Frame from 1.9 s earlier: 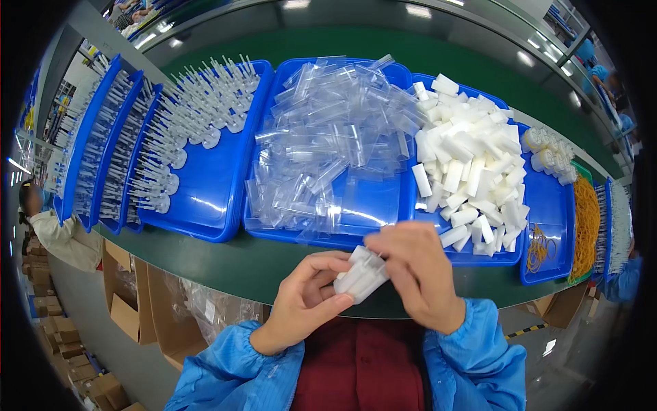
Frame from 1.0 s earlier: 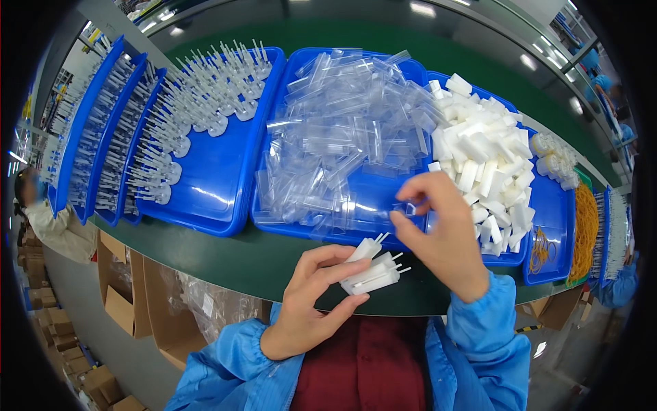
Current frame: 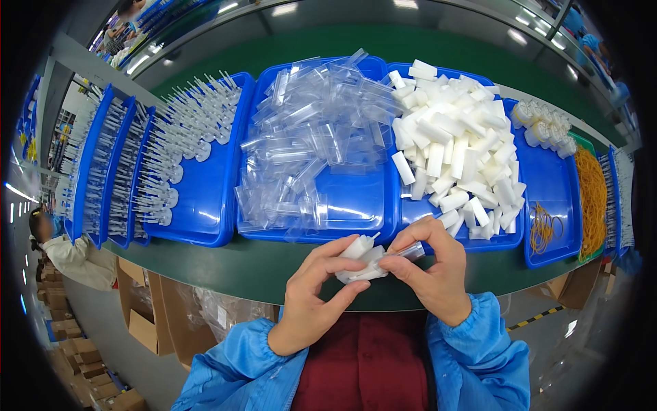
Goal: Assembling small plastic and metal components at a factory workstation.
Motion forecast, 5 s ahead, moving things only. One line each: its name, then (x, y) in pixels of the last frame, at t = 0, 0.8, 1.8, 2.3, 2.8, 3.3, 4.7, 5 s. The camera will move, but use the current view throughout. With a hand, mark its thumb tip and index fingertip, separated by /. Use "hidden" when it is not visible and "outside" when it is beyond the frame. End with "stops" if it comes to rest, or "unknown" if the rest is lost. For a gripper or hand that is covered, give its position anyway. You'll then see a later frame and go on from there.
white pronged holder with foam inserts: (362, 261) (365, 261) (358, 258) (376, 272) (357, 273) (342, 286) (357, 263) (356, 265)
clear plastic sleeve: (407, 253) (407, 253) (386, 256) (384, 280) hidden hidden hidden hidden
left hand: (364, 286)/(361, 260) (368, 279)/(365, 257) (363, 276)/(363, 250) (353, 292)/(345, 270) (351, 299)/(355, 262) (333, 306)/(342, 284) (350, 282)/(353, 256) (350, 283)/(355, 261)
right hand: (378, 264)/(397, 249) (381, 255)/(399, 242) (374, 265)/(387, 249) (388, 280)/(409, 243) (373, 291)/(367, 260) (326, 233)/(297, 218) (386, 257)/(405, 227) (381, 268)/(402, 238)

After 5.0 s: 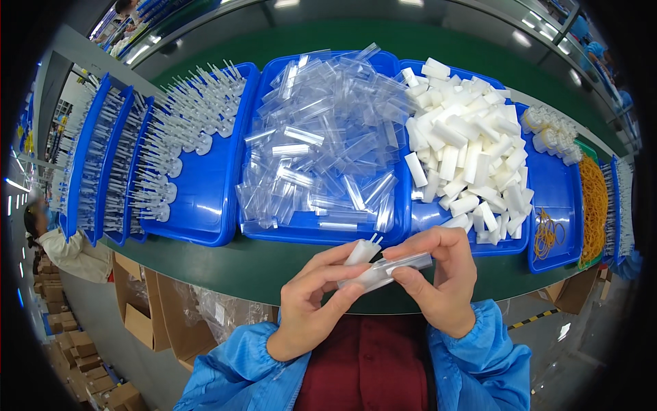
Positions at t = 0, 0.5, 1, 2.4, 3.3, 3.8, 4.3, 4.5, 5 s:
white pronged holder with foam inserts: (364, 268) (363, 268) (375, 267) (334, 265) (354, 264) (366, 271) (361, 264) (362, 255) (379, 264)
clear plastic sleeve: (407, 265) (397, 262) (403, 242) hidden hidden hidden hidden hidden hidden
clear plastic sleeve: hidden hidden hidden hidden (404, 248) (404, 251) (391, 251) (378, 248) (390, 265)
left hand: (358, 286)/(364, 264) (364, 281)/(365, 262) (358, 295)/(360, 257) (329, 280)/(328, 260) (353, 284)/(355, 259) (364, 290)/(368, 266) (362, 284)/(363, 258) (365, 287)/(361, 244) (365, 297)/(349, 240)
right hand: (392, 272)/(413, 242) (387, 270)/(406, 238) (399, 266)/(411, 215) (364, 235)/(355, 205) (376, 257)/(388, 240) (374, 265)/(390, 251) (375, 263)/(389, 225) (365, 287)/(390, 216) (373, 285)/(388, 237)

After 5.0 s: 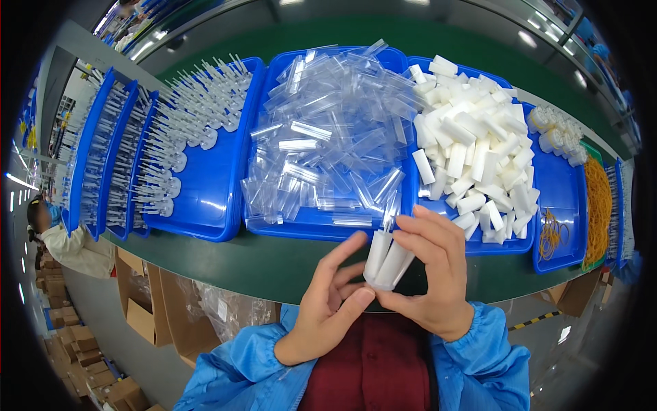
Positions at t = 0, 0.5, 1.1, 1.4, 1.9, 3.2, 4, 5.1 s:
white pronged holder with foam inserts: (386, 261) (338, 258) (314, 246) (354, 256) (357, 260) (370, 267) (330, 258) (354, 262)
clear plastic sleeve: hidden hidden hidden (395, 226) (397, 255) (381, 265) hidden hidden
left hand: (371, 295)/(356, 236) (331, 286)/(322, 243) (308, 270)/(301, 239) (349, 279)/(350, 252) (354, 281)/(357, 257) (375, 307)/(367, 251) (321, 272)/(318, 242) (356, 281)/(358, 256)
right hand: (379, 282)/(396, 234) (357, 262)/(357, 210) (357, 212)/(358, 173) (377, 232)/(401, 196) (372, 258)/(408, 236) (361, 286)/(393, 220) (371, 264)/(371, 213) (379, 267)/(394, 235)

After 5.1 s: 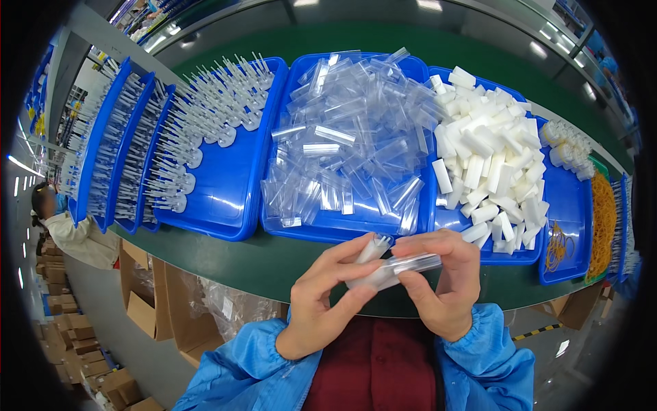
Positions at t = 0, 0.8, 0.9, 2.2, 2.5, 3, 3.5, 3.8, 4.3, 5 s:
white pronged holder with foam inserts: (372, 267) (376, 255) (377, 256) (391, 299) (399, 297) (399, 282) (396, 290) (398, 279) (395, 292) (410, 305)
clear plastic sleeve: (413, 264) (393, 249) (394, 248) hidden hidden hidden hidden hidden hidden hidden
yellow rubber band: hidden hidden hidden hidden hidden hidden (587, 238) (448, 296) (424, 275) (444, 287)
left hand: (372, 286)/(376, 261) (375, 282)/(375, 248) (377, 284)/(376, 247) (405, 318)/(418, 291) (418, 324)/(423, 306) (427, 309)/(424, 262) (435, 304)/(418, 285) (437, 297)/(422, 283) (415, 313)/(407, 291) (432, 312)/(426, 250)
right hand: (397, 273)/(414, 243) (388, 289)/(409, 221) (387, 292)/(408, 221) (392, 322)/(395, 273) (423, 316)/(441, 265) (570, 249)/(573, 244) (587, 249)/(585, 253) (453, 311)/(463, 285) (426, 305)/(433, 259) (420, 339)/(453, 241)

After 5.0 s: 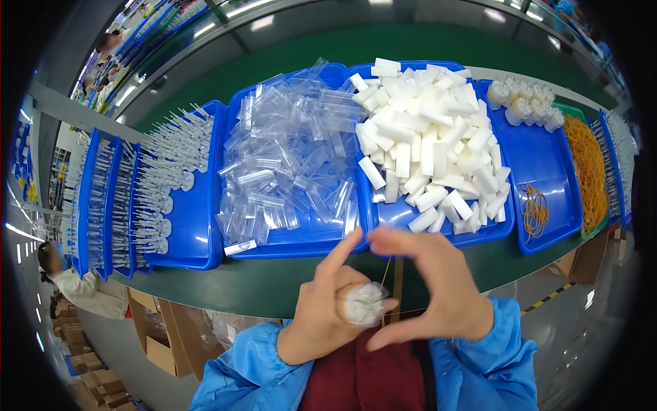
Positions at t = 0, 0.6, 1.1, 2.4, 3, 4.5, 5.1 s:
white pronged holder with foam inserts: (362, 304) (363, 289) (374, 303) (373, 299) (367, 298) (388, 320) (387, 317)
yellow rubber band: (390, 283) (371, 295) (356, 304) (372, 295) (368, 309) (387, 320) (386, 318)
left hand: (392, 308)/(364, 249) (361, 288)/(380, 292) (392, 303)/(364, 233) (375, 323)/(365, 268) (381, 324)/(379, 257) (393, 344)/(414, 299) (387, 335)/(406, 296)
right hand: (372, 337)/(382, 236) (357, 342)/(338, 302) (353, 313)/(360, 278) (388, 331)/(384, 269) (377, 324)/(382, 289) (403, 394)/(411, 357) (414, 392)/(423, 351)

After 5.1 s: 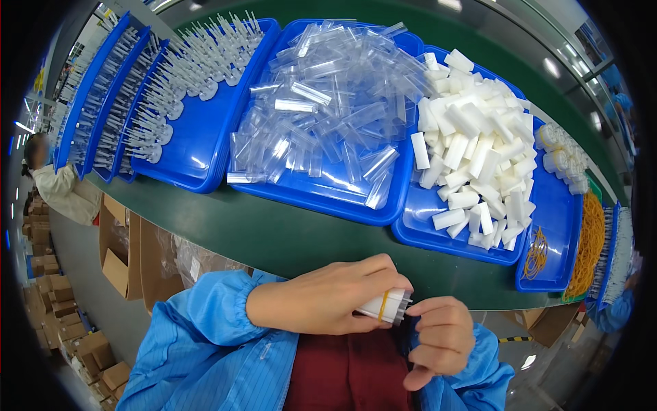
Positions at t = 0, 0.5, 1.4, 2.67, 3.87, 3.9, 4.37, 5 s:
white pronged holder with foam inserts: (384, 304) (398, 259) (407, 288) (405, 274) (540, 224) (563, 216) (553, 158) (553, 151)
yellow rubber band: (383, 305) (389, 266) (396, 291) (408, 275) (540, 226) (562, 219) hidden hidden
left hand: (375, 323)/(410, 289) (392, 289)/(403, 218) (392, 303)/(401, 262) (381, 295)/(405, 257) (376, 300)/(389, 255) (371, 294)/(386, 254) (383, 302)/(397, 277) (350, 267)/(355, 248)
right hand: (390, 391)/(410, 350) (381, 296)/(429, 250) (372, 317)/(405, 249) (416, 294)/(424, 249) (536, 247)/(555, 222) (564, 230)/(583, 214) (543, 158)/(558, 149) (471, 205)/(469, 189)

